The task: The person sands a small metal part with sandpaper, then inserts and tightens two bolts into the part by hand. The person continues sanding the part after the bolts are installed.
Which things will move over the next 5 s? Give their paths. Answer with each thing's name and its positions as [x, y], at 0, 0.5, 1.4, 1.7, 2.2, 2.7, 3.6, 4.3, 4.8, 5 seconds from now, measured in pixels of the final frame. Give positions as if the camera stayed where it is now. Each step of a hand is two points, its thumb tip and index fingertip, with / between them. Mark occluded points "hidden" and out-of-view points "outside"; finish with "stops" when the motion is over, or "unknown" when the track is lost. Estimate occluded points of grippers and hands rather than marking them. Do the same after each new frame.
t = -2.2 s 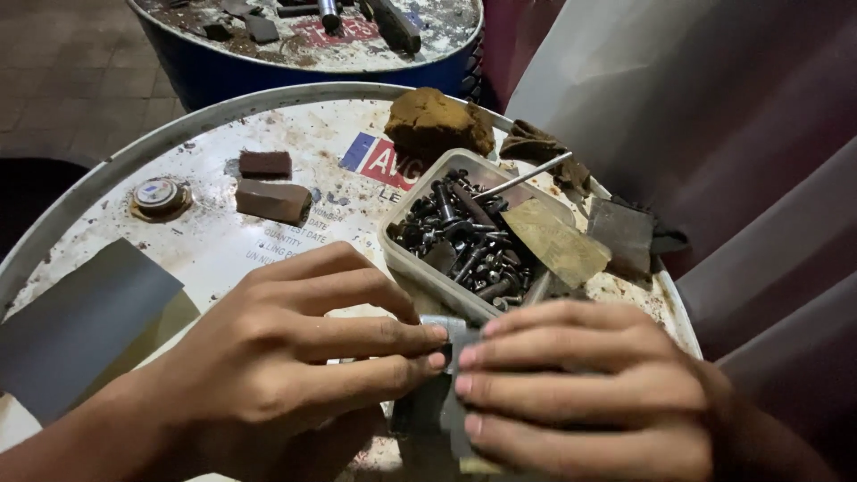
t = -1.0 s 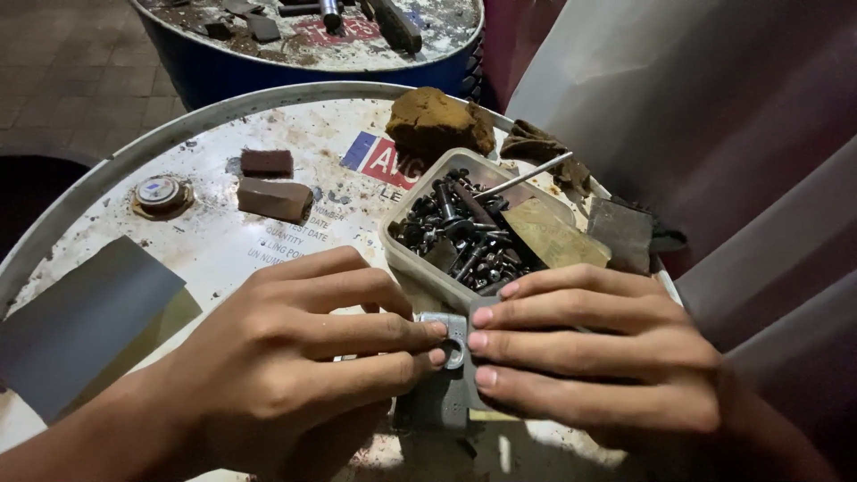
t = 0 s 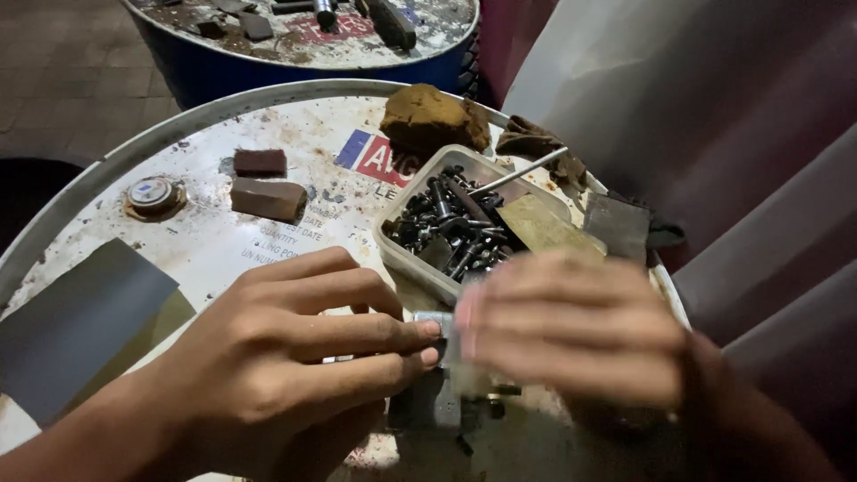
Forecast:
gray metal block with threaded fittings: [428, 371] [435, 368] [439, 368] [441, 368] [439, 368] [438, 367] [429, 365] [450, 365] [442, 369] [455, 379]
small folded sandpaper piece: [467, 341] [493, 271] [492, 283] [492, 284] [492, 283] [481, 335] [463, 361] [491, 320] [480, 345] [487, 337]
threaded stud bolt with nut: [498, 390] [495, 383] [498, 384] [500, 382] [501, 381] [499, 382] hidden [515, 381] [513, 394] [512, 402]
left hand: [407, 380]/[421, 364] [411, 374]/[438, 343] [439, 365]/[432, 358] [447, 361]/[440, 348] [410, 389]/[461, 347] [441, 422]/[449, 377] [433, 416]/[444, 372] [440, 420]/[461, 363] [431, 382]/[458, 365] unknown
right hand: [477, 382]/[462, 349] [531, 289]/[490, 267] [543, 301]/[487, 277] [552, 303]/[491, 277] [545, 303]/[492, 278] [526, 364]/[464, 327] [479, 408]/[455, 381] [531, 357]/[478, 327] [529, 393]/[464, 365] [520, 379]/[469, 342]

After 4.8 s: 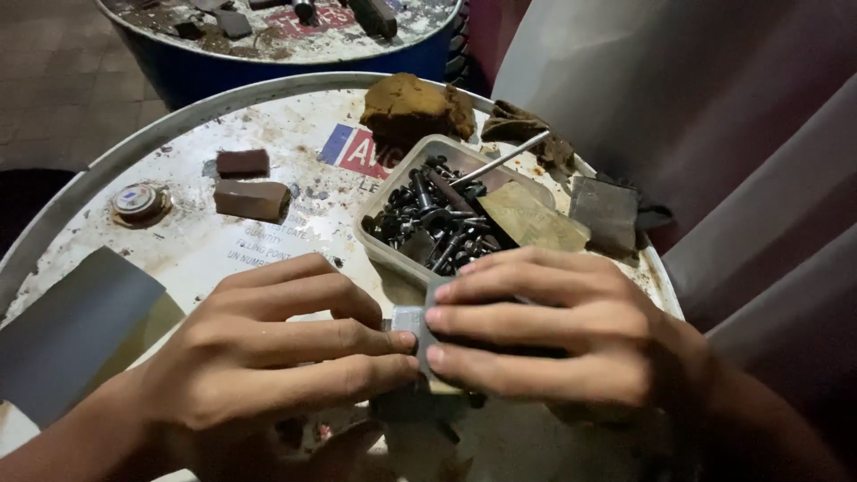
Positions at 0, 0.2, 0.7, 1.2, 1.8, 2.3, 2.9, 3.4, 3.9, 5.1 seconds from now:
gray metal block with threaded fittings: [408, 363] [401, 375] [374, 449] [374, 449] [374, 449] [368, 387] [389, 378] [391, 374] [403, 371] [417, 367]
small folded sandpaper piece: [439, 339] [447, 331] [435, 385] [465, 370] [430, 351] [431, 325] [437, 350] [422, 386] [461, 288] [517, 313]
large gray sandpaper sheet: [70, 333] [70, 333] [70, 333] [220, 399] [189, 439] stops
threaded stud bolt with nut: [457, 388] [445, 398] hidden hidden hidden hidden hidden hidden [462, 380] [473, 374]
right hand: [483, 385]/[428, 358] [476, 370]/[431, 335] [492, 427]/[430, 388] [512, 409]/[457, 374] [474, 374]/[428, 352] [483, 357]/[437, 334] [479, 375]/[433, 358] [447, 441]/[414, 411] [496, 297]/[460, 285] [478, 395]/[480, 367]

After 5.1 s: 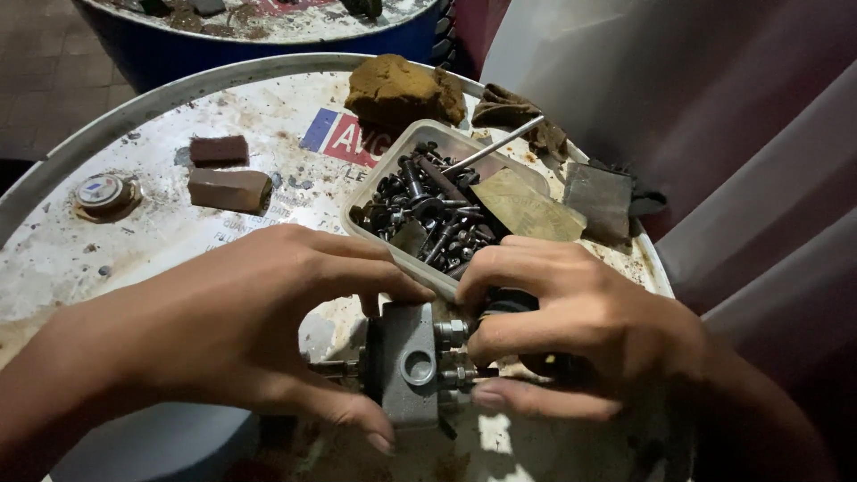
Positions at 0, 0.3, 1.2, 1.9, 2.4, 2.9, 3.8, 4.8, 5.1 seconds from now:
small folded sandpaper piece: [516, 305] [511, 303] [506, 293] [508, 303] [509, 296] [509, 350] [531, 331] [585, 316] [574, 311]
threaded stud bolt with nut: [469, 372] [467, 370] [467, 370] [461, 371] [470, 373] [464, 374] [473, 352] [470, 320] [467, 315]
left hand: [387, 457]/[447, 312] [389, 455]/[443, 312] [388, 455]/[449, 312] [389, 456]/[451, 313] [391, 454]/[443, 313] [388, 453]/[447, 313] [399, 464]/[463, 285] [443, 345]/[443, 328] [447, 340]/[442, 329]
right hand: [475, 395]/[475, 364] [462, 382]/[461, 361] [467, 383]/[452, 357] [461, 373]/[459, 362] [462, 390]/[456, 361] [457, 385]/[462, 357] [471, 369]/[479, 341] [519, 330]/[508, 300] [503, 318]/[493, 293]

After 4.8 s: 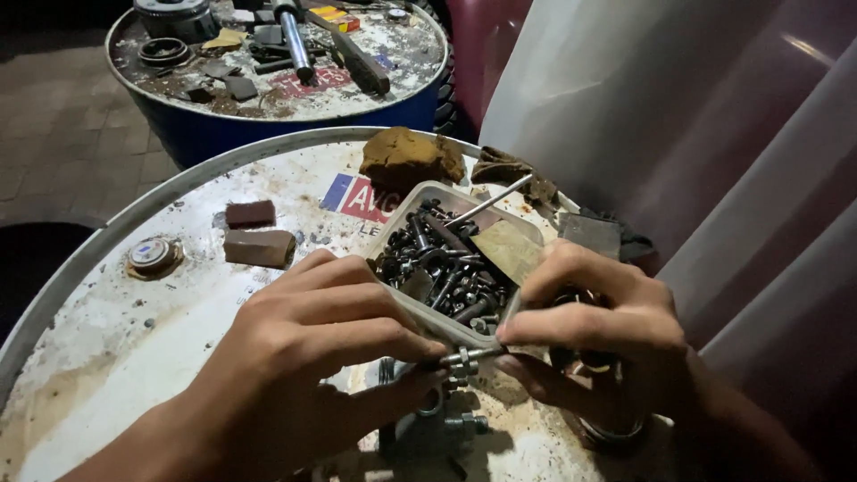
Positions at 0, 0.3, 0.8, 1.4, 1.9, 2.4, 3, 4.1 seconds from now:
gray metal block with threaded fittings: [420, 410] [420, 410] [420, 410] [420, 410] [420, 410] [416, 398] [413, 396] [392, 407]
small folded sandpaper piece: [562, 351] [555, 348] [554, 358] [524, 357] [532, 383] [541, 392] [526, 391] [515, 397]
threaded stud bolt with nut: [466, 357] [463, 352] [468, 357] [467, 342] [479, 345] [485, 395] [479, 393] [463, 397]
left hand: [444, 380]/[443, 365] [446, 374]/[441, 364] [453, 373]/[454, 358] [456, 363]/[455, 341] [461, 373]/[468, 343] [441, 478]/[455, 336] [451, 473]/[452, 349] outside/[383, 364]
right hand: [508, 365]/[497, 339] [495, 355]/[486, 333] [493, 401]/[462, 341] [516, 372]/[485, 314] [493, 352]/[491, 337] [493, 394]/[508, 391] [485, 400]/[499, 384] [482, 414]/[473, 389]

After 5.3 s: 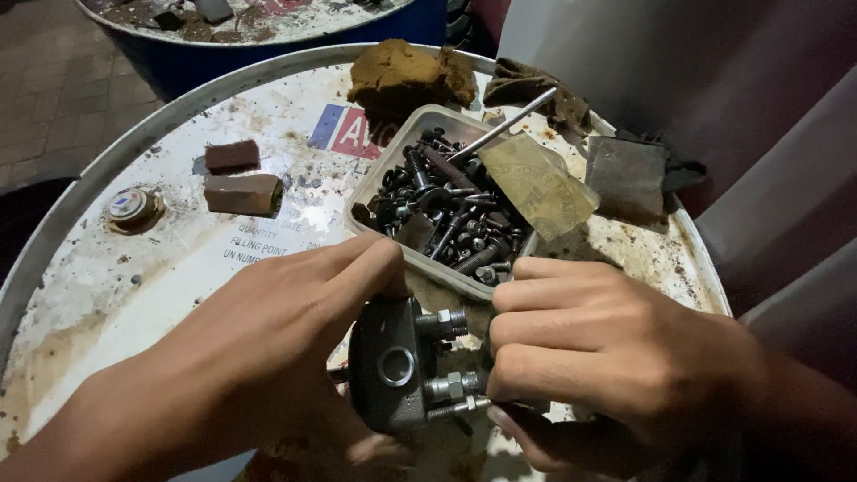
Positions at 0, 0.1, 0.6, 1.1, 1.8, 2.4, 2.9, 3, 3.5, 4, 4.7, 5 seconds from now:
gray metal block with threaded fittings: [391, 364] [391, 364] [391, 364] [392, 365] [390, 364] [391, 363] [391, 364] [391, 363] [390, 363] [391, 363] [386, 366] [374, 364]
small folded sandpaper piece: [498, 361] [498, 361] hidden hidden hidden [498, 352] [509, 390] [510, 396] [511, 384] [513, 364] [533, 385] [548, 393]
threaded stud bolt with nut: [463, 406] [463, 405] [463, 408] [456, 409] [450, 408] [485, 417] hidden hidden hidden [468, 339] [490, 360] [499, 368]
left hand: [402, 465]/[382, 313] [406, 469]/[382, 316] [402, 459]/[377, 316] [403, 464]/[378, 320] [395, 465]/[379, 314] [397, 469]/[373, 315] [402, 467]/[380, 319] [404, 465]/[373, 319] [403, 461]/[382, 316] [400, 458]/[378, 315] [402, 460]/[381, 312] [395, 455]/[364, 317]
right hand: [496, 418]/[520, 399] [487, 414]/[522, 404] [474, 426]/[483, 393] [485, 416]/[477, 392] [487, 436]/[470, 399] [517, 423]/[534, 408] [471, 402]/[457, 367] [477, 405]/[446, 366] [492, 380]/[452, 362] [473, 337]/[465, 302] [484, 353]/[511, 334] [469, 347]/[497, 326]

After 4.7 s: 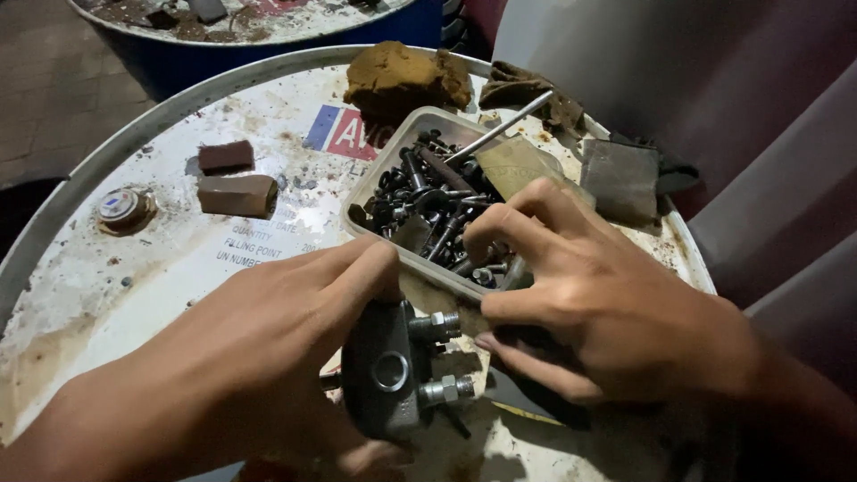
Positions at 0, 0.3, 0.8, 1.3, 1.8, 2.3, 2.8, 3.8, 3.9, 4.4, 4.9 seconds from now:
small folded sandpaper piece: [533, 388] [548, 396] [579, 412] [558, 416] [528, 422] stops
threaded stud bolt with nut: [490, 363] [499, 371] [499, 370] [475, 373] [437, 377] [421, 374] [440, 367] [449, 357] [450, 356] [444, 361] [444, 362]
left hand: [401, 465]/[379, 314] [393, 459]/[362, 320] [379, 458]/[357, 316] [375, 453]/[361, 316] [384, 460]/[359, 325] [392, 465]/[361, 324] [413, 466]/[364, 317] [424, 467]/[364, 320] [425, 470]/[366, 322] [415, 464]/[362, 317] [415, 458]/[359, 315]
right hand: [483, 356]/[511, 337] [469, 350]/[496, 329] [539, 347]/[530, 350] [489, 359]/[512, 358] [475, 382]/[453, 345] [480, 410]/[434, 340] [457, 390]/[460, 360] [473, 367]/[460, 328] [473, 363]/[469, 339] [470, 358]/[468, 347] [469, 366]/[471, 354]

